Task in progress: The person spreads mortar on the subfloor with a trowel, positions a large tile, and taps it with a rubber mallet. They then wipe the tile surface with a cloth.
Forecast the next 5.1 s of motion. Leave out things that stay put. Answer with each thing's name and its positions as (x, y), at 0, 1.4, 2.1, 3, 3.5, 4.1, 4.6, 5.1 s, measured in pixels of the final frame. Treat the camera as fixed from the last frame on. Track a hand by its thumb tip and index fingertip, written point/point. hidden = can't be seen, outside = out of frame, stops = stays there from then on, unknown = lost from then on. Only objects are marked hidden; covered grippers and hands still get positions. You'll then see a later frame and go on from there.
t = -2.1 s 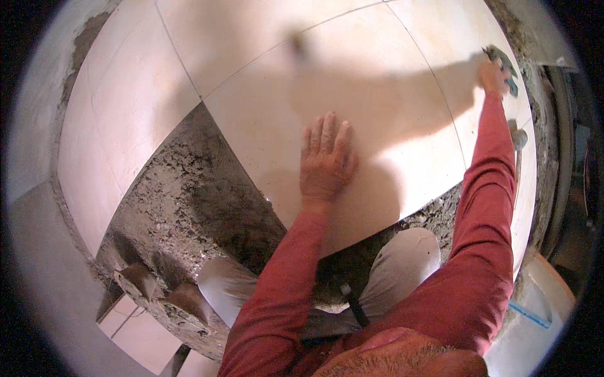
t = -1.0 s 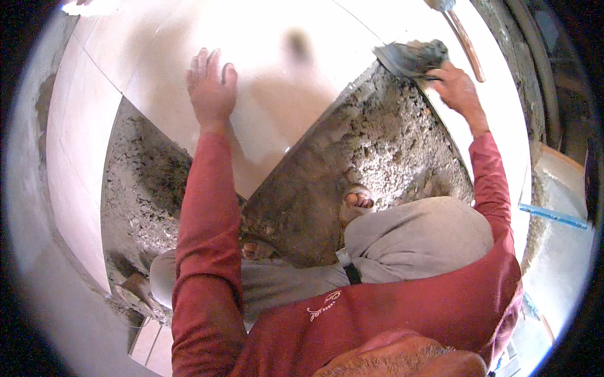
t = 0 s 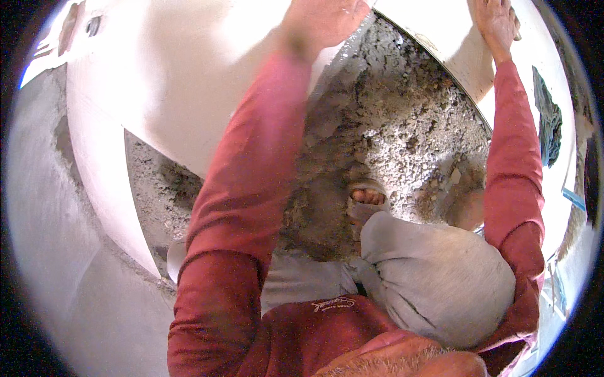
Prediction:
rubber mallet with wooden handle: (513, 21) outside (234, 27) (227, 45) (211, 17) (214, 21) (355, 32) outside
left hand: (369, 1)/outside (249, 82)/(202, 51) (245, 80)/(198, 75) unknown
right hand: outside outside (262, 53)/(285, 35) (252, 72)/(278, 49) (254, 62)/(279, 43) (259, 69)/(286, 50) (364, 94)/(370, 87) (263, 69)/(275, 53)

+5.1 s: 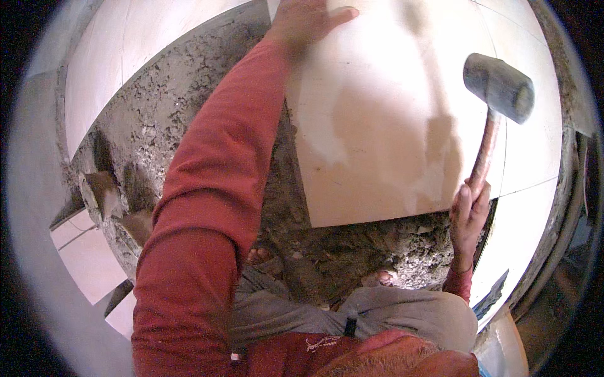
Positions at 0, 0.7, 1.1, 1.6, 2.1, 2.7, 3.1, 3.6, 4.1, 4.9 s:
dark gray-green cloth: (491, 296) (491, 296) (491, 296) (491, 296) (491, 296) (491, 296) (491, 296) (491, 296) (491, 296) (569, 215)
rubber mallet with wooden handle: (490, 132) (511, 118) (480, 157) (506, 167) (489, 141) (471, 165) (465, 164) (522, 169) (519, 229) (519, 229)
left hand: (352, 11)/outside (341, 0)/outside (351, 24)/outside (372, 126)/(369, 59) (372, 127)/(370, 60) (374, 127)/(371, 60) (375, 125)/(373, 58) (376, 132)/(373, 62) (375, 137)/(370, 64) (377, 142)/(374, 70)
right hand: (462, 176)/(466, 171) (461, 150)/(464, 135) (449, 217)/(449, 208) (472, 217)/(478, 204) (473, 180)/(477, 176) (461, 201)/(463, 194) (444, 213)/(451, 203) (501, 207)/(499, 198) (509, 258)/(513, 253) (566, 231)/(574, 228)

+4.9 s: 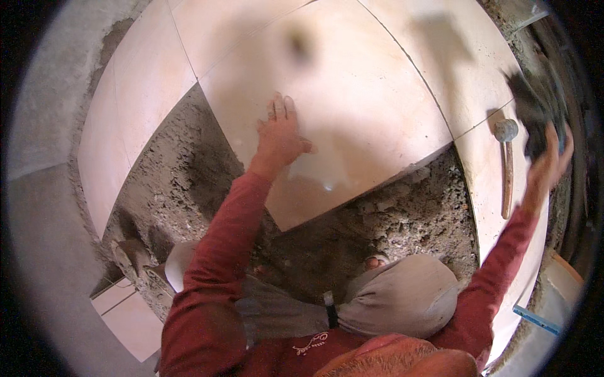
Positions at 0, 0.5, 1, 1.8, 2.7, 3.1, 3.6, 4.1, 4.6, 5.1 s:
dark gray-green cloth: (539, 108) (213, 49) (365, 1) (409, 63) (511, 232) (516, 228) stops
left hand: (313, 151)/(285, 99) (315, 134)/(290, 106) (315, 154)/(288, 103) (309, 151)/(287, 100) (307, 138)/(282, 90) (306, 141)/(281, 92) (294, 100)/(277, 72) (325, 7)/outside (307, 18)/(293, 4) (285, 33)/(263, 20)
right hand: (551, 128)/(560, 119) (216, 75)/(213, 65) outside (397, 39)/(396, 26) (521, 201)/(528, 192) (388, 104)/(422, 95) (429, 86)/(445, 72) (439, 90)/(451, 75) (442, 91)/(452, 76) (514, 159)/(528, 151)

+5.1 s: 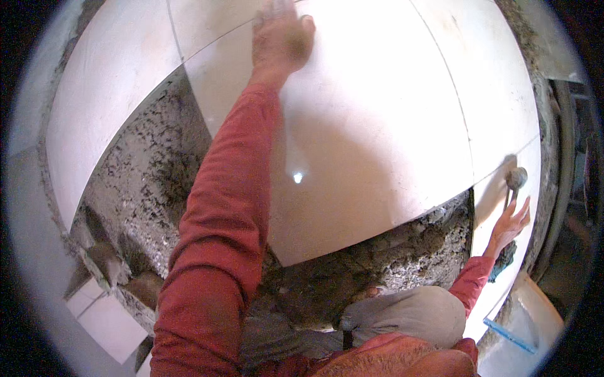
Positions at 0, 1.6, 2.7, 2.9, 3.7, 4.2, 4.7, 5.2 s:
rubber mallet with wooden handle: (514, 191) (492, 45) (451, 173) (466, 160) (457, 187) (463, 172) (509, 166) (434, 71)
left hand: (314, 16)/outside (308, 17)/outside (355, 142)/(346, 77) (359, 157)/(347, 76) (364, 150)/(356, 90) (362, 147)/(354, 90) (364, 149)/(353, 86) (358, 140)/(348, 104)
right hand: (516, 203)/(529, 198) (462, 64)/(466, 73) (440, 226)/(440, 210) (450, 207)/(454, 194) (443, 217)/(452, 204) (440, 224)/(446, 214) (490, 207)/(487, 198) (442, 121)/(446, 118)

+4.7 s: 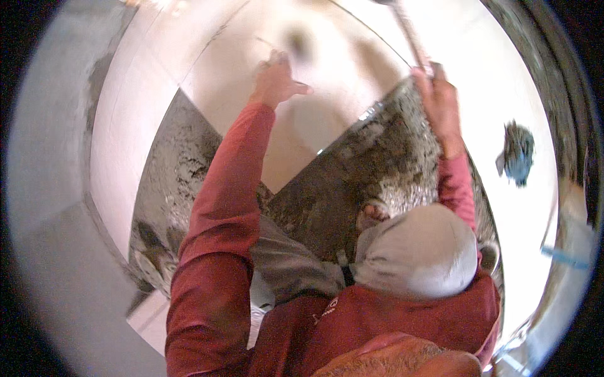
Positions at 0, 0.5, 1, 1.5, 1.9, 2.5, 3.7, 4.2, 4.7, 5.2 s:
dark gray-green cloth: (516, 153) (516, 153) (516, 153) (516, 153) (516, 153) (516, 153) (517, 103) (175, 59) (266, 6) outside
rubber mallet with wooden handle: (406, 28) (301, 13) (236, 57) (203, 64) (239, 23) (322, 43) (493, 68) stops
left hand: (308, 89)/(280, 53) (300, 85)/(283, 66) (297, 81)/(291, 74) (292, 73)/(287, 70) (299, 75)/(281, 55) (299, 86)/(276, 61) (304, 83)/(277, 55) (307, 82)/(282, 60) (305, 91)/(284, 64) (306, 89)/(280, 61)
right hand: (413, 69)/(419, 69) (326, 36)/(342, 34) (260, 50)/(271, 36) (238, 59)/(242, 43) (257, 36)/(266, 24) (344, 66)/(359, 59) (530, 106)/(529, 104) (179, 60)/(174, 55) (228, 17)/(224, 12) outside

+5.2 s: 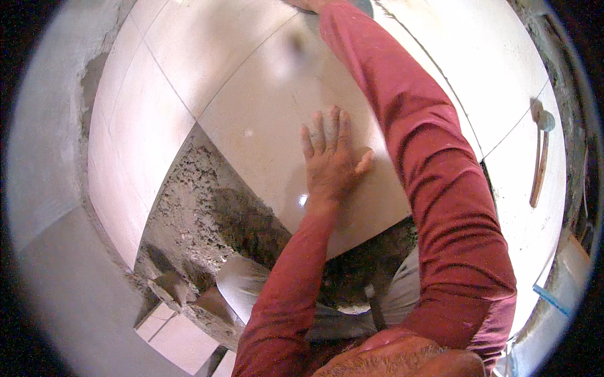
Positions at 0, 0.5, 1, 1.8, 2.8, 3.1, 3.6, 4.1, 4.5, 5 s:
dark gray-green cloth: (359, 7) (437, 49) (486, 166) (473, 36) (315, 22) (366, 15) (433, 69) (485, 138) (519, 245) (523, 234)
right hand: outside (406, 44)/(407, 23) (483, 167)/(487, 145) outside outside outside (415, 34)/(417, 26) (478, 136)/(474, 122) (521, 194)/(526, 185) (397, 100)/(429, 75)

